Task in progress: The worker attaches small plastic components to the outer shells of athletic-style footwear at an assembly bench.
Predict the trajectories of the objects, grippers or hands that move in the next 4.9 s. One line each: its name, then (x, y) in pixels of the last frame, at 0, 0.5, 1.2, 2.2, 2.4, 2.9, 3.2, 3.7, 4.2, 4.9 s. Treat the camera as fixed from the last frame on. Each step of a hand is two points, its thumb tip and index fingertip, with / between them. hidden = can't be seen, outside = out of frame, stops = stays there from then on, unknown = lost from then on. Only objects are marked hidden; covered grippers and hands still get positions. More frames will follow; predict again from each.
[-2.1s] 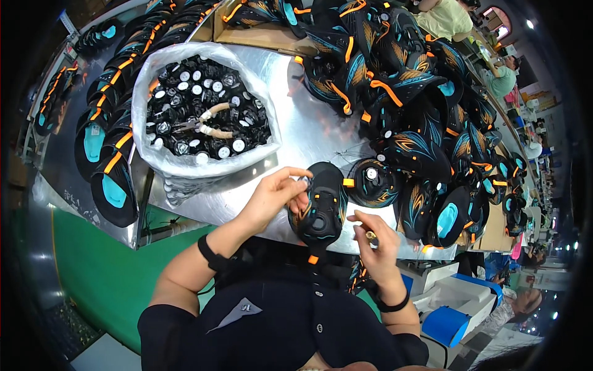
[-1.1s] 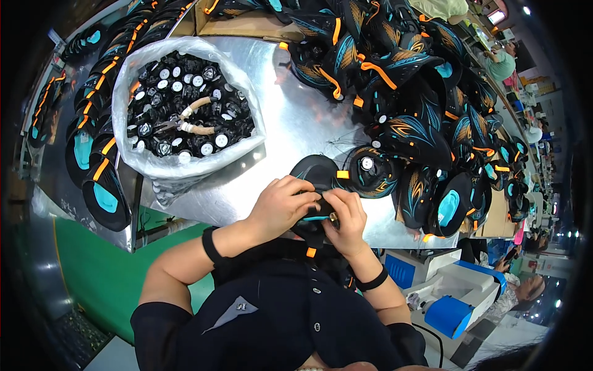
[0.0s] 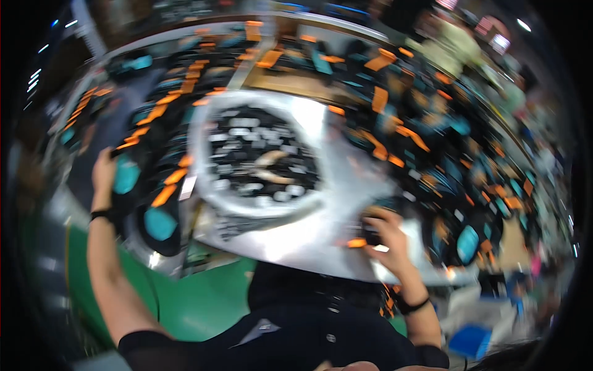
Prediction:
black shoe upper with teal and orange trim: (126, 173) (131, 190) stops
black shoe upper with teal and orange trim: (378, 227) (351, 222) (336, 231) (320, 246) (320, 246) (320, 246) (320, 246) (320, 246) (333, 248) (347, 243)
black shoe upper with teal and orange trim: hidden (432, 196) (391, 222) stops
small lighter with metal tip: hidden hidden hidden (367, 240) (364, 242) (366, 242) (364, 244) (369, 247) (355, 261) (355, 267)
round black plastic lace dial: (403, 210) (403, 210) hidden (353, 249) (353, 251) (352, 248) (353, 247) (351, 235) (347, 220) (344, 241)
left hand: (114, 160)/(112, 153) (199, 234)/(202, 222) (348, 253)/(355, 240) (355, 255)/(357, 255) (354, 257)/(355, 259) (353, 254)/(353, 257) (353, 252)/(354, 255) (350, 243)/(353, 238) (348, 229)/(347, 220) (342, 240)/(347, 237)
right hand: (367, 248)/(369, 223) (457, 201)/(466, 195) (377, 194)/(377, 176) (374, 226)/(361, 222) (372, 228)/(360, 222) (373, 229)/(361, 225) (372, 230)/(359, 225) (357, 252)/(356, 238) (342, 265)/(337, 247) (361, 272)/(354, 254)

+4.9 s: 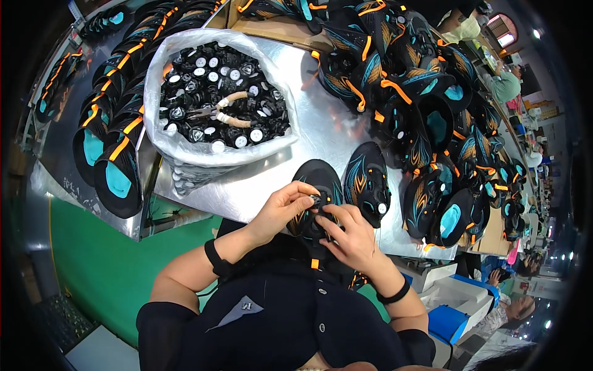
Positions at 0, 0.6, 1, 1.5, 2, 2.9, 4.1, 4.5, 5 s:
black shoe upper with teal and orange trim: (316, 202) (317, 204) (321, 202) (325, 199) (285, 242) (89, 159) stops
small lighter with metal tip: (323, 230) (324, 235) (331, 238) hidden hidden hidden (353, 213) (368, 208) (359, 208)
round black plastic lace dial: (382, 208) (382, 208) (382, 208) (382, 208) (382, 208) (382, 208) (324, 206) (330, 209) (340, 217)
left hand: (310, 199)/(317, 195) (314, 203)/(316, 206) (316, 210)/(314, 211) (318, 227)/(317, 207) (247, 208)/(269, 197) (77, 153)/(70, 141) (323, 213)/(328, 206) (335, 216)/(337, 211) (344, 229)/(339, 219)
right hand: (331, 237)/(323, 216) (323, 240)/(321, 219) (326, 230)/(330, 221) (326, 222)/(325, 207) (312, 231)/(312, 214) (364, 109)/(382, 97) (350, 218)/(355, 189) (363, 213)/(357, 190) (371, 195)/(358, 187)

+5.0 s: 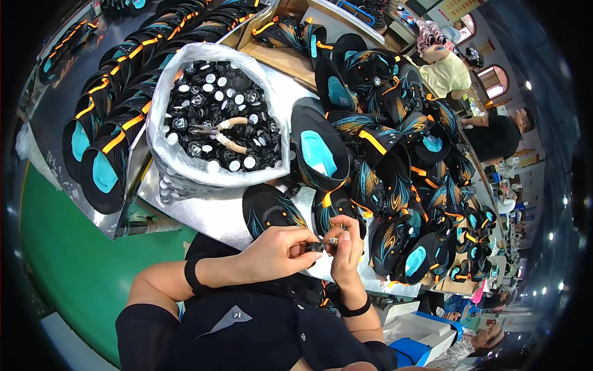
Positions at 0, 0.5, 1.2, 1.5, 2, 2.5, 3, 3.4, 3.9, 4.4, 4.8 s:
black shoe upper with teal and orange trim: (273, 218) (273, 218) (273, 218) (273, 218) (287, 231) (292, 228) (288, 238) (289, 231) (288, 231) (280, 226) (170, 209)
small lighter with metal tip: (333, 241) (332, 243) (329, 242) (322, 250) (301, 239) (347, 255) (327, 256) (312, 256) (300, 264) (295, 253) (274, 241)
round black plastic lace dial: (314, 247) (315, 247) (311, 243) (305, 225) (299, 204) (284, 197) hidden hidden hidden hidden hidden
left hand: (318, 258)/(314, 249) (319, 258)/(313, 250) (314, 255)/(311, 244) (308, 230)/(310, 223) (300, 211)/(304, 204) (285, 204)/(290, 198) (296, 235)/(293, 234) (291, 225)/(292, 229) (292, 243)/(288, 243) (282, 263)/(285, 236) (132, 196)/(145, 180)
right hand: (345, 230)/(333, 221) (344, 231)/(331, 222) (342, 232)/(330, 222) (309, 245)/(309, 237) (288, 238)/(285, 227) (322, 247)/(326, 232) (291, 273)/(296, 250) (300, 261)/(308, 244) (295, 260)/(301, 251) (289, 253)/(291, 238) (261, 241)/(266, 219)

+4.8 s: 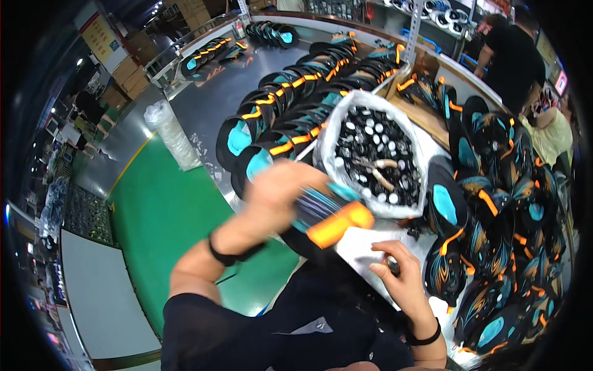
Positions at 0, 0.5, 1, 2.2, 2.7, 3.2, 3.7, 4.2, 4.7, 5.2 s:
black shoe upper with teal and orange trim: (320, 213) (236, 128) (233, 145) stops
black shoe upper with teal and orange trim: (446, 199) (468, 200) (408, 262) (405, 264) (405, 264) (405, 264) (405, 264) (405, 264) (405, 264) (412, 266)
small lighter with metal tip: (392, 265) hidden hidden (434, 288) (430, 276) (430, 278) (430, 283) (430, 287) (421, 304) (401, 279)
round black plastic lace dial: hidden hidden (396, 309) (413, 271) (413, 276) (414, 278) (412, 278) (411, 282) (415, 252) (418, 241)
left hand: (295, 191)/(313, 181) (233, 116)/(235, 103) (212, 125)/(208, 103) (413, 270)/(418, 277) (417, 276)/(413, 289) (417, 279)/(413, 293) (413, 280)/(413, 291) (413, 287)/(412, 294) (414, 255)/(419, 259) (418, 243)/(422, 244)
right hand: (382, 262)/(391, 245) (465, 233)/(470, 233) (425, 286)/(420, 289) (430, 288)/(432, 273) (442, 263)/(429, 261) (442, 266)/(428, 263) (443, 271)/(428, 268) (445, 275)/(428, 270) (412, 295)/(412, 294) (394, 276)/(398, 272)

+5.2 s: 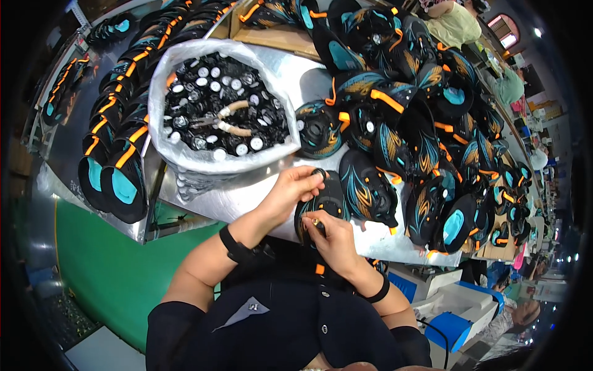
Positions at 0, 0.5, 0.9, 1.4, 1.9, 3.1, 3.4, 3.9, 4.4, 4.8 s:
black shoe upper with teal and orange trim: (320, 209) (324, 212) (323, 213) (320, 207) (263, 229) (95, 176) stops
black shoe upper with teal and orange trim: (319, 130) (319, 130) (319, 130) (319, 130) (319, 130) (299, 200) (306, 200) (313, 208) stops
small lighter with metal tip: (318, 224) (327, 238) (333, 247) hidden hidden (329, 193) (330, 192) (352, 212) stops
round black plastic lace dial: (319, 174) (329, 210) hidden hidden hidden hidden hidden hidden hidden hidden
round black plastic lace dial: (300, 124) (300, 124) (300, 124) (300, 124) (300, 124) (300, 124) (311, 156) (325, 203) (332, 219) (333, 220)
left hand: (318, 178)/(325, 174) (322, 213)/(327, 216) (321, 218)/(324, 220) (321, 237)/(322, 215) (216, 220)/(235, 199) (138, 216)/(129, 201) (299, 237)/(318, 233) (319, 206)/(330, 204) (331, 219)/(336, 228) (333, 220)/(338, 230)
right hand: (308, 224)/(310, 218) (331, 250)/(332, 234) (328, 248)/(331, 233) (332, 236)/(329, 216) (303, 226)/(300, 204) (321, 193)/(318, 181) (321, 194)/(324, 179) (347, 221)/(344, 201) (360, 197)/(348, 192) (360, 198)/(345, 194)

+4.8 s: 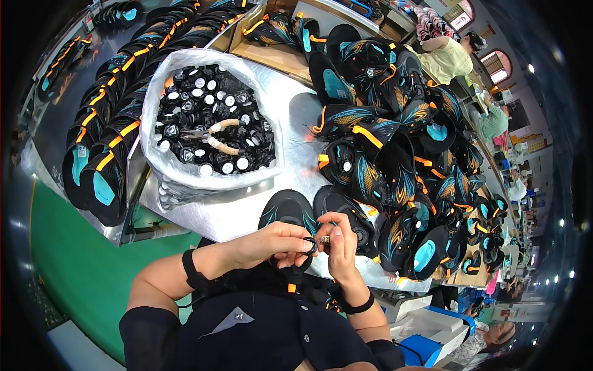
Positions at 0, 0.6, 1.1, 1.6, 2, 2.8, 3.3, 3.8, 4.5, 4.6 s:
black shoe upper with teal and orange trim: (347, 217) (347, 217) (347, 217) (347, 217) (347, 217) (347, 217) (347, 217) (347, 217) (290, 218) (286, 214)
black shoe upper with teal and orange trim: (288, 229) (288, 229) (288, 229) (292, 240) (295, 232) (291, 244) (292, 238) (321, 253) (270, 81) (268, 85)
small lighter with metal tip: (325, 240) (328, 242) (331, 253) (303, 249) (339, 262) (313, 269) (298, 272) (358, 239) hidden hidden
round black plastic lace dial: (309, 245) (307, 244) (306, 215) (301, 207) (294, 217) (294, 246) hidden hidden hidden hidden
left hand: (310, 245)/(313, 254) (311, 245)/(308, 254) (306, 220)/(313, 217) (305, 213)/(309, 211) (292, 220)/(300, 212) (290, 239)/(294, 244) (291, 257)/(288, 248) (318, 258)/(329, 219) (262, 59)/(262, 52) (262, 62)/(262, 55)
right hand: (336, 225)/(323, 221) (339, 227)/(324, 222) (312, 251)/(308, 251) (288, 244)/(287, 241) (325, 261)/(329, 244) (301, 278)/(297, 260) (295, 268)/(298, 258) (336, 233)/(343, 223) (311, 239)/(325, 220) (311, 239)/(322, 218)

